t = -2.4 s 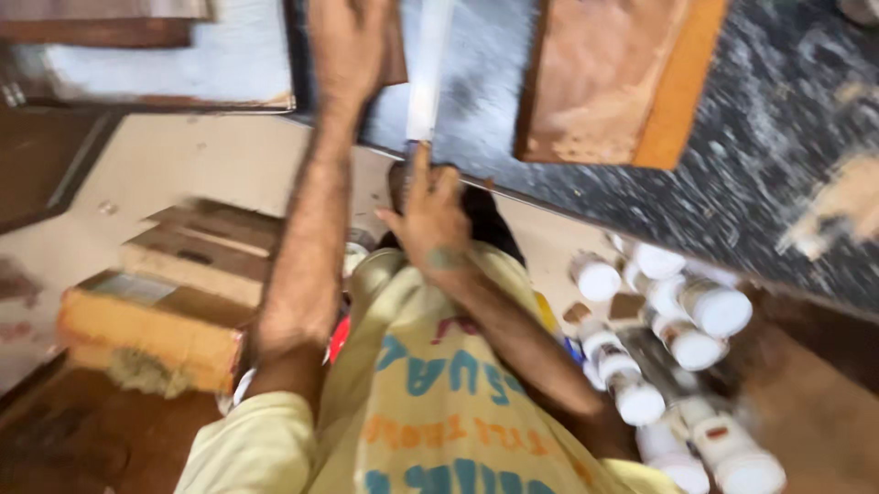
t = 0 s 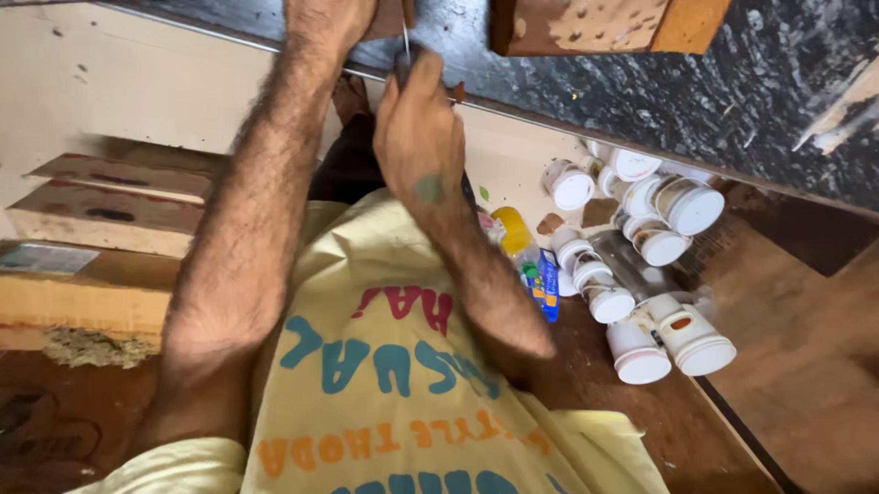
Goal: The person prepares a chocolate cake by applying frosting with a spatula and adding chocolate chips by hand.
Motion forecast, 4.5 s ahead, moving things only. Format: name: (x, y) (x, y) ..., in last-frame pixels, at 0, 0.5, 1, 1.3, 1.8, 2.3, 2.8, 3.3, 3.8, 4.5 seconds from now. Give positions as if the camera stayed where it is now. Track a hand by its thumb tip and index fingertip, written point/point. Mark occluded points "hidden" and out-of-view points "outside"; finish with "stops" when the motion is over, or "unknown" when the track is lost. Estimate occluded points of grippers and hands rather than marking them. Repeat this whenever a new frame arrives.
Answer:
long knife with dark wooden handle: (407, 48) (407, 87) outside stops
thin brown sponge slice: hidden (408, 8) outside outside outside (606, 0) outside outside outside outside
right hand: (394, 87)/(420, 76) (396, 130)/(419, 124) outside outside (474, 19)/outside (785, 15)/outside outside outside outside outside

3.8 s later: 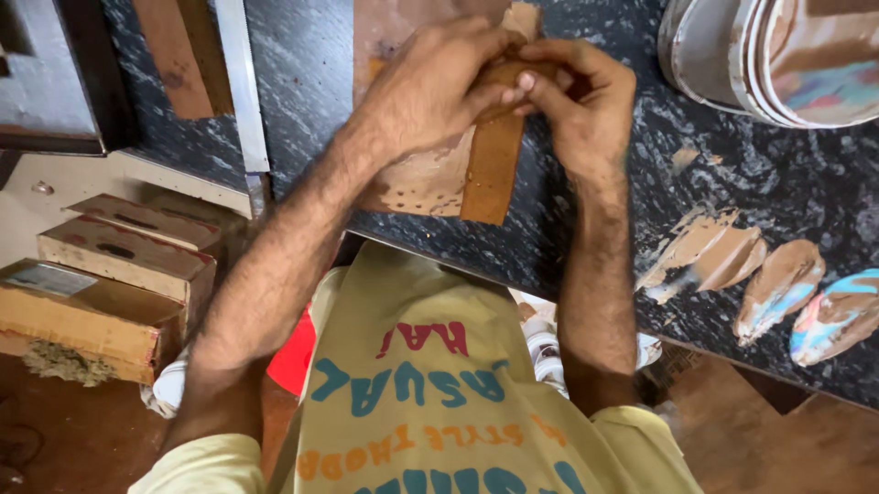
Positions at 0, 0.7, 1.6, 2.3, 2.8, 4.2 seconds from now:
thin brown sponge slice: (505, 82) (462, 43) (393, 79) (389, 77) (427, 63) (440, 301)
left hand: (522, 90)/(517, 36) (477, 43)/(459, 7) (514, 119)/(512, 26) (510, 162)/(520, 30) (402, 103)/(364, 39) (405, 353)/(437, 323)
right hand: (523, 73)/(525, 48) (589, 37)/(591, 22) (538, 49)/(545, 52) (543, 74)/(534, 16) (579, 198)/(572, 165) (444, 316)/(472, 273)

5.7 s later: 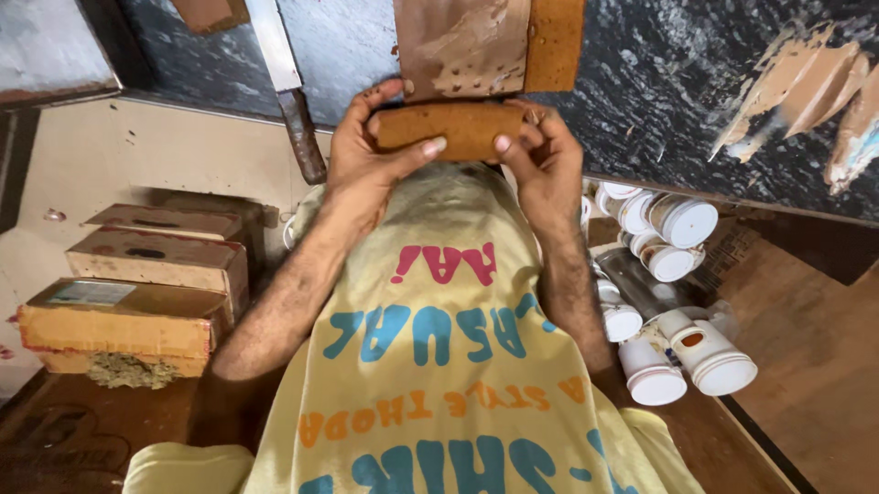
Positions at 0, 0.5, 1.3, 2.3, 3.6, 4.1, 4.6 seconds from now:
thin brown sponge slice: (448, 130) (455, 77) (440, 70) (485, 55) hidden hidden hidden
left hand: (435, 146)/(403, 82) (442, 87)/(388, 31) (423, 78)/(374, 36) (502, 91)/(506, 68) (523, 112)/outside (535, 117)/outside (540, 93)/outside
right hand: (495, 144)/(505, 111) (506, 77)/(538, 59) (415, 146)/(441, 59) (505, 123)/(541, 47) outside outside outside

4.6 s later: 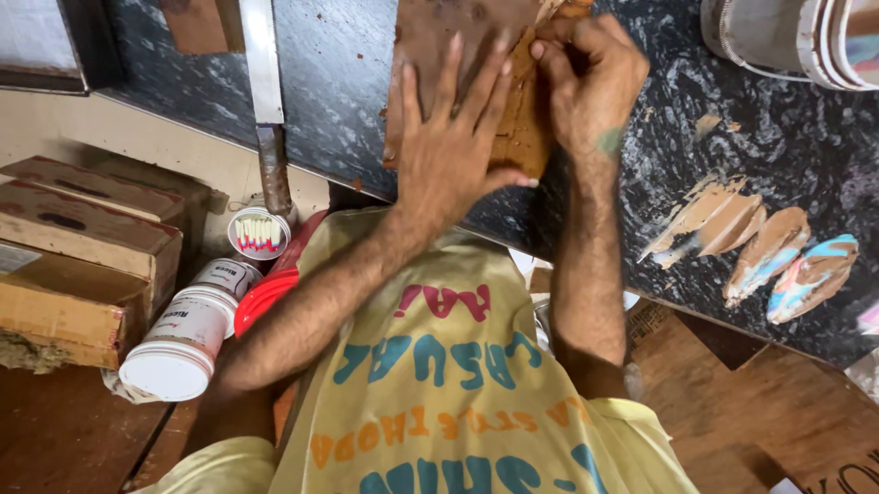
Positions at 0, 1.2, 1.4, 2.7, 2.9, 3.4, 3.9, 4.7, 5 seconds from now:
square layered chocolate cake: (474, 80) (504, 45) (486, 45) (680, 115) stops
square gold cake board: hidden hidden hidden hidden hidden hidden hidden (414, 203) (396, 292)
left hand: (527, 190)/(498, 71) (459, 90)/outside (373, 50)/outside unknown
right hand: (549, 36)/(554, 32) (523, 129)/(524, 69) (507, 151)/(524, 105) (294, 279)/(301, 249) (298, 249)/(292, 224) (463, 195)/(453, 177) (474, 102)/(503, 78) (447, 241)/(441, 227) (456, 304)/(457, 305)

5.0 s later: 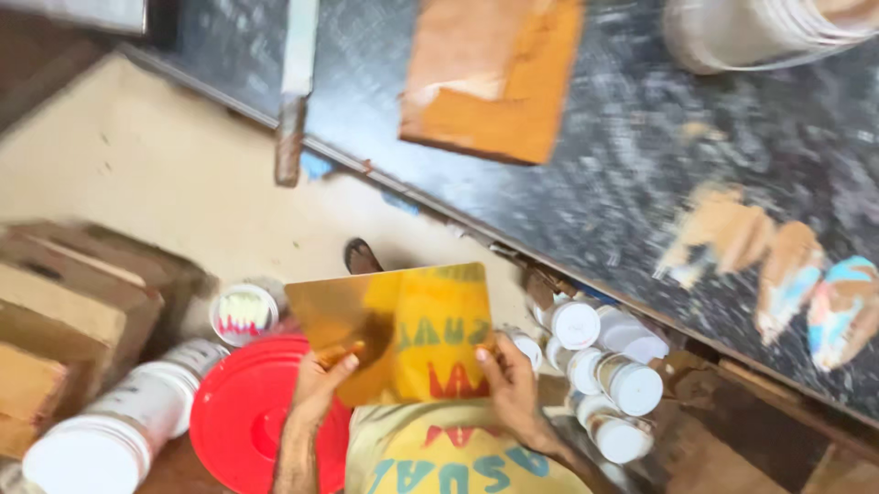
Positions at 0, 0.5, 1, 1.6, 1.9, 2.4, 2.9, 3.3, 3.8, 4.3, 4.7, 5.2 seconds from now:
long knife with dark wooden handle: (295, 85) (295, 85) outside (737, 347) (751, 298) (693, 265) (711, 303) (857, 251) (838, 265) stops
square layered chocolate cake: (492, 80) (492, 80) (492, 80) (492, 80) (492, 80) (492, 80) (492, 80) (492, 80) (608, 96) (640, 102) (654, 145) (598, 132)
square gold cake board: (394, 333) (279, 250) (62, 290) (633, 185) (695, 220) (691, 245) (726, 245) (611, 76) outside (591, 5) (543, 44) (557, 63)
left hand: (354, 355)/(348, 338) (251, 361)/(255, 344) (95, 381)/(115, 343) (705, 262)/(695, 220) (781, 290)/(787, 239) (799, 271)/(780, 223) (864, 272)/(811, 210) outside outside outside (577, 114)/(558, 73) (620, 182)/(602, 152)
right hand: (476, 350)/(475, 352) (575, 324)/(575, 294) (470, 112)/(501, 71) (776, 421)/(771, 408) (760, 374)/(782, 360) (717, 381)/(726, 364) (729, 419)/(745, 391) (800, 263)/(812, 241) outside/(816, 82) outside/(831, 26) outside/(828, 116) outside/(875, 69)

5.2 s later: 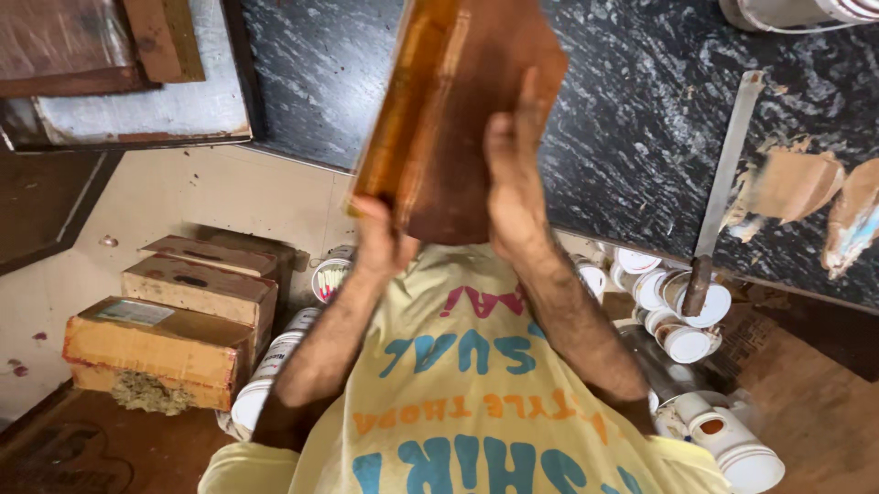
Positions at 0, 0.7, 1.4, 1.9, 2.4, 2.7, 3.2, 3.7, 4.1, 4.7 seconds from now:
long knife with dark wooden handle: (721, 192) (721, 192) (721, 192) (721, 192) (721, 192) (721, 192) (721, 192) (721, 192) (697, 230) (730, 279)
square layered chocolate cake: (481, 123) (499, 102) (498, 96) (491, 86) (491, 86) (491, 86) (491, 86) (494, 142) (449, 126) (369, 97)
square gold cake board: (396, 103) (496, 93) (492, 97) (486, 85) (486, 85) (486, 85) (486, 85) (480, 122) (442, 114) (366, 93)
left hand: (397, 204)/(416, 172) (436, 139)/(398, 72) (482, 103)/(429, 38) (491, 99)/(462, 34) (482, 85)/(467, 21) (482, 70)/outside outside outside (429, 136)/(388, 74) (393, 142)/(354, 85)
right hand: (507, 124)/(534, 75) (578, 137)/(606, 90) (555, 129)/(587, 83) (511, 91)/(542, 35) (498, 64)/(504, 20) outside outside (625, 176)/(657, 154) (661, 291)/(695, 276) (695, 324)/(690, 314)

